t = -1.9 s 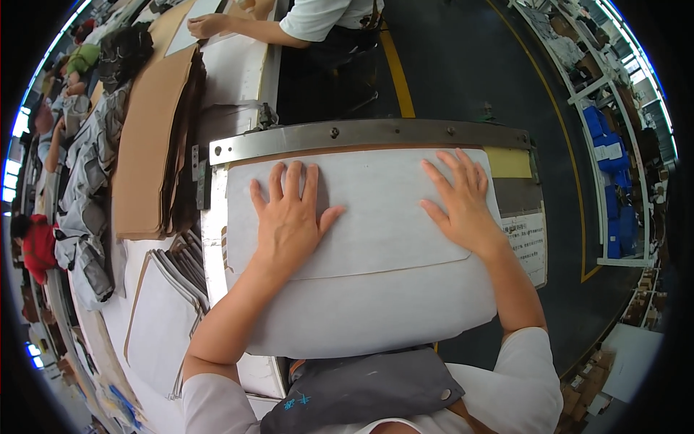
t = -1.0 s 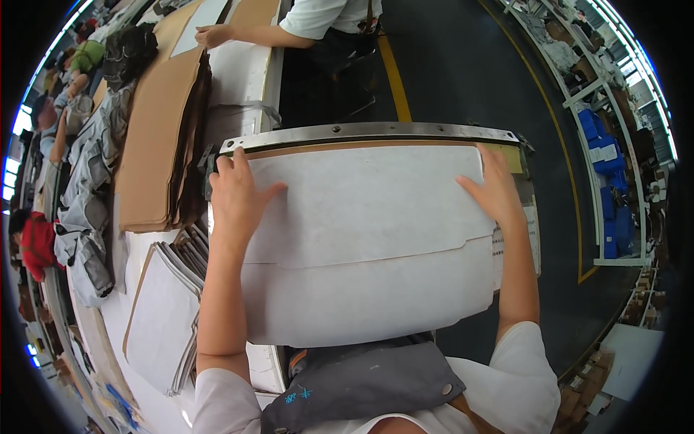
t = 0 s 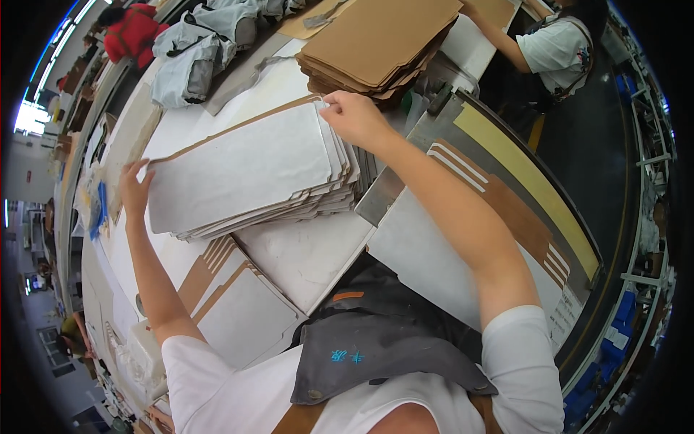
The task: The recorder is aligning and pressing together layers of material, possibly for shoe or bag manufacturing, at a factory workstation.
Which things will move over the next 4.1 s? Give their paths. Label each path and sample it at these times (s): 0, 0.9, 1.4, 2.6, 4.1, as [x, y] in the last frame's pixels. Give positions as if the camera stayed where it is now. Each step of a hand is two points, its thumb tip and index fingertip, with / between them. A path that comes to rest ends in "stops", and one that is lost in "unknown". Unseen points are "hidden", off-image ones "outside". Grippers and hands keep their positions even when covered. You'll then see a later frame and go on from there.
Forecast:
white-lined brown leather panel: [239, 168] [255, 157] stops
white-lined brown leather panel: [445, 255] [467, 263] [460, 269] [494, 221] [496, 207]
left hand: [149, 167]/[145, 156] [448, 233]/[455, 225] [454, 229]/[459, 219] [477, 189]/[495, 169] [495, 200]/[503, 167]
right hand: [319, 111]/[325, 109] [522, 278]/[547, 247] [479, 255]/[490, 221] [572, 252]/[564, 246] [535, 231]/[543, 211]

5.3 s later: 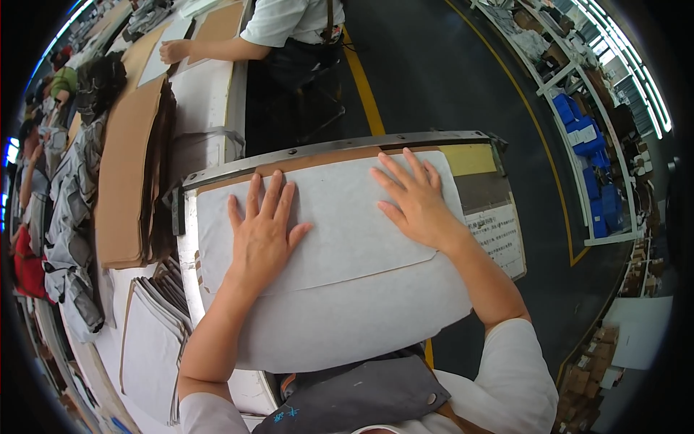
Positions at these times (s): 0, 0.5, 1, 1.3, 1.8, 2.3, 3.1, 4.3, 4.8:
left hand: [303, 225]/[287, 184] [314, 224]/[295, 186] [306, 225]/[289, 185] [304, 225]/[288, 185] [310, 225]/[278, 189] [310, 227]/[277, 189] [305, 221]/[279, 186] [237, 213]/[210, 184] [220, 208]/[189, 182]

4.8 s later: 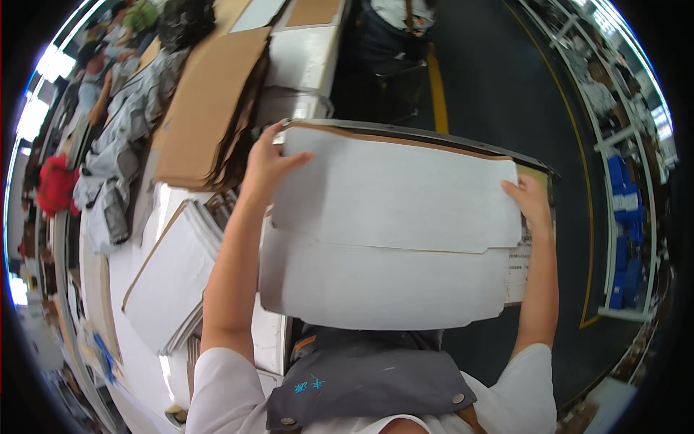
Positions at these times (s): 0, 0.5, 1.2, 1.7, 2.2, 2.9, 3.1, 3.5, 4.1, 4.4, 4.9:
white-lined brown leather panel: [396, 193] [192, 267] [172, 269] stops
white-lined brown leather panel: [385, 288] [385, 288] [370, 265] [387, 268] [416, 275] [406, 201] stops
left hand: [310, 154]/[282, 124] [125, 295]/[117, 286] [308, 243]/[307, 214] [352, 230]/[353, 214] [328, 225]/[322, 210] [387, 198]/[389, 160] [389, 195]/[389, 158] [391, 193]/[388, 156] [390, 196]/[386, 157] [382, 195]/[384, 157] [381, 199]/[382, 159]
right hand: [505, 181]/[507, 175] [259, 185]/[269, 187] [425, 219]/[422, 194] [427, 240]/[432, 205] [563, 261]/[570, 245] [459, 200]/[458, 173] [459, 198]/[459, 171] [460, 198]/[460, 171] [459, 202]/[463, 173] stops

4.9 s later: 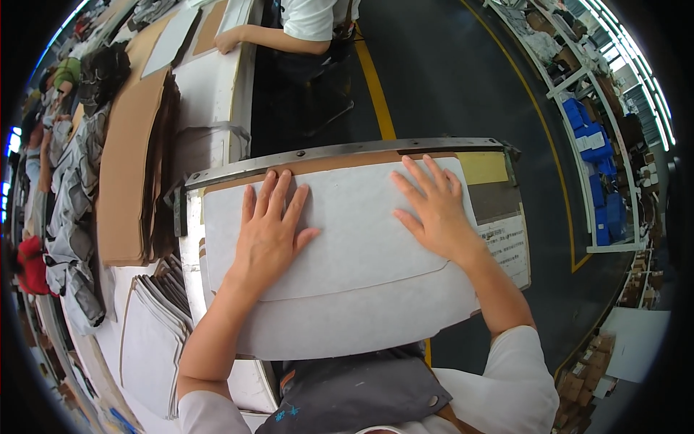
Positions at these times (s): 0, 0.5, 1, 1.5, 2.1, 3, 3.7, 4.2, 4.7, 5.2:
white-lined brown leather panel: [338, 226] [344, 225] [341, 224] [341, 229] [342, 229] [349, 216] [343, 230] [334, 247] [169, 366] [148, 342]
left hand: [312, 230]/[302, 187] [322, 229]/[309, 188] [316, 228]/[305, 189] [315, 230]/[291, 189] [286, 216]/[263, 186] [274, 199]/[262, 166] [280, 206]/[267, 180] [277, 235]/[272, 226] [104, 386]/[102, 386] [168, 323]/[155, 310]

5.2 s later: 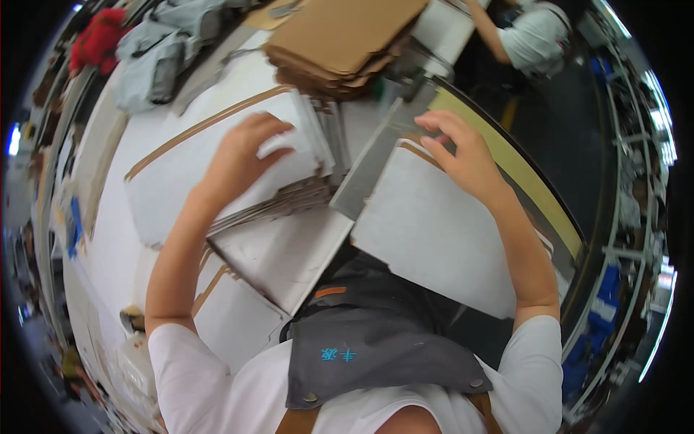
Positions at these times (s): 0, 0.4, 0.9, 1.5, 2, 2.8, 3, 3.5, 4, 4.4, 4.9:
white-lined brown leather panel: [439, 233] [467, 241] [469, 240] [461, 266] [459, 269] [529, 228] [488, 193] [490, 198] stops
white-lined brown leather panel: hidden hidden hidden [485, 215] [491, 230] [461, 274] stops
left hand: [282, 152]/[285, 129] [452, 242]/[474, 209] [454, 206]/[467, 178] [465, 235]/[480, 231] [475, 240]/[481, 233] [534, 148]/[528, 131] [506, 149]/[511, 135] [476, 203]/[494, 176] [480, 198]/[494, 170] [480, 195]/[494, 167] [468, 197]/[486, 167]
right hand: [425, 143]/[420, 124] [497, 263]/[507, 237] [499, 241]/[517, 212] [501, 249]/[514, 226] [494, 226]/[497, 228] [627, 274]/[585, 254] [599, 224]/[561, 216] [499, 241]/[514, 211] [524, 234]/[535, 213] [519, 226]/[531, 205] [515, 229]/[529, 206]

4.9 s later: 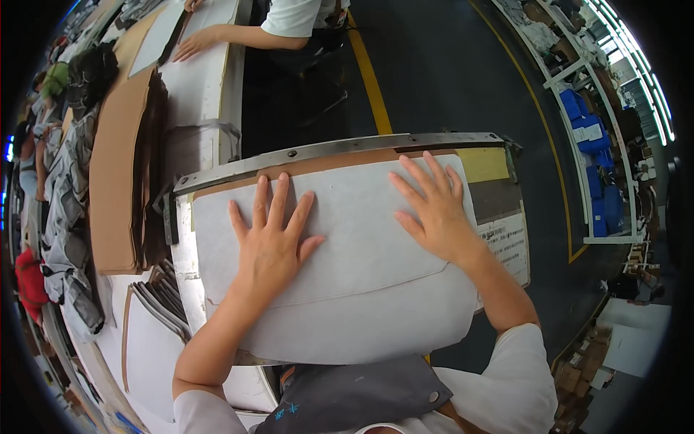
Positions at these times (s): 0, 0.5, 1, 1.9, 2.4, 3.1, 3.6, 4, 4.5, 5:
left hand: [314, 238]/[307, 196] [314, 240]/[299, 196] [323, 237]/[307, 193] [309, 233]/[294, 189] [316, 232]/[301, 192] [317, 231]/[303, 190] [313, 234]/[284, 192] stops

